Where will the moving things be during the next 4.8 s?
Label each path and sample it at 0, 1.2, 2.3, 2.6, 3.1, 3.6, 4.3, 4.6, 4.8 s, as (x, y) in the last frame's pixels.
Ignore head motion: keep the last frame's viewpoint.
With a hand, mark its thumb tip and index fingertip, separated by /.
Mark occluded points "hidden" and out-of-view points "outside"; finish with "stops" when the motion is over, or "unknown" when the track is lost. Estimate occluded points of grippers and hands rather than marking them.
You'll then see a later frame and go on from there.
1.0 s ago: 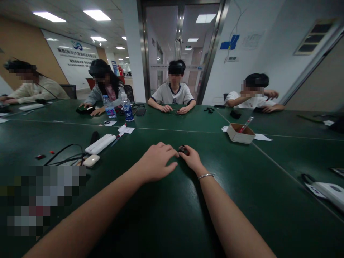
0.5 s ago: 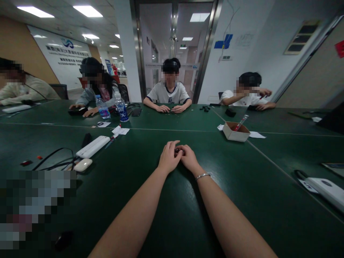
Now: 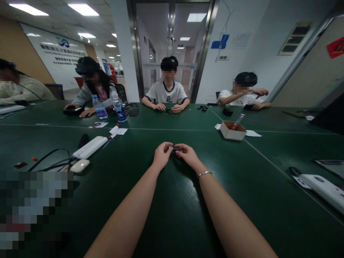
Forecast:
left hand: (172, 148)/(173, 145) (171, 148)/(172, 145) (169, 146)/(172, 149) (169, 145)/(172, 149) (173, 149)/(173, 148) (172, 150)/(173, 150) (172, 147)/(172, 152) stops

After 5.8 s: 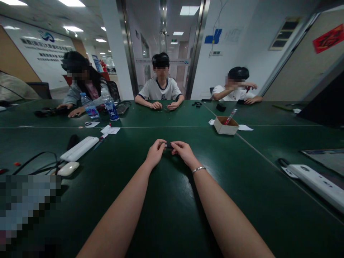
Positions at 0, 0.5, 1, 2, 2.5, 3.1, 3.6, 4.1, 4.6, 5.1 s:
right hand: (170, 144)/(170, 144) (170, 145)/(170, 144) (170, 145)/(170, 144) (170, 145)/(169, 144) (170, 145)/(169, 144) (170, 147)/(170, 141) (169, 151)/(170, 139) (170, 148)/(171, 139) (170, 149)/(172, 138) (171, 143)/(170, 143)

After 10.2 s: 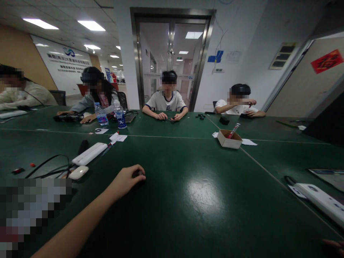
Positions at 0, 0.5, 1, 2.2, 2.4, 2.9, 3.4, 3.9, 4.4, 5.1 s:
small black gadget with a metal end: (141, 173) (170, 152) (170, 156) (174, 150) (173, 151) stops
left hand: (144, 177)/(145, 174) (170, 150)/(170, 150) (173, 153)/(171, 152) (169, 150)/(169, 148) (170, 151)/(169, 149) (169, 152)/(170, 150) stops

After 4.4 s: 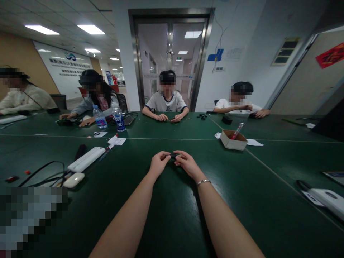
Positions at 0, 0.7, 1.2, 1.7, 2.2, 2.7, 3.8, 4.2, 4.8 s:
left hand: (170, 157)/(171, 155) (170, 156)/(171, 155) (170, 158)/(171, 154) (171, 158)/(171, 154) (172, 156)/(171, 155) (171, 155)/(171, 157) (169, 152)/(168, 162) (170, 155)/(170, 157) (168, 155)/(170, 154)

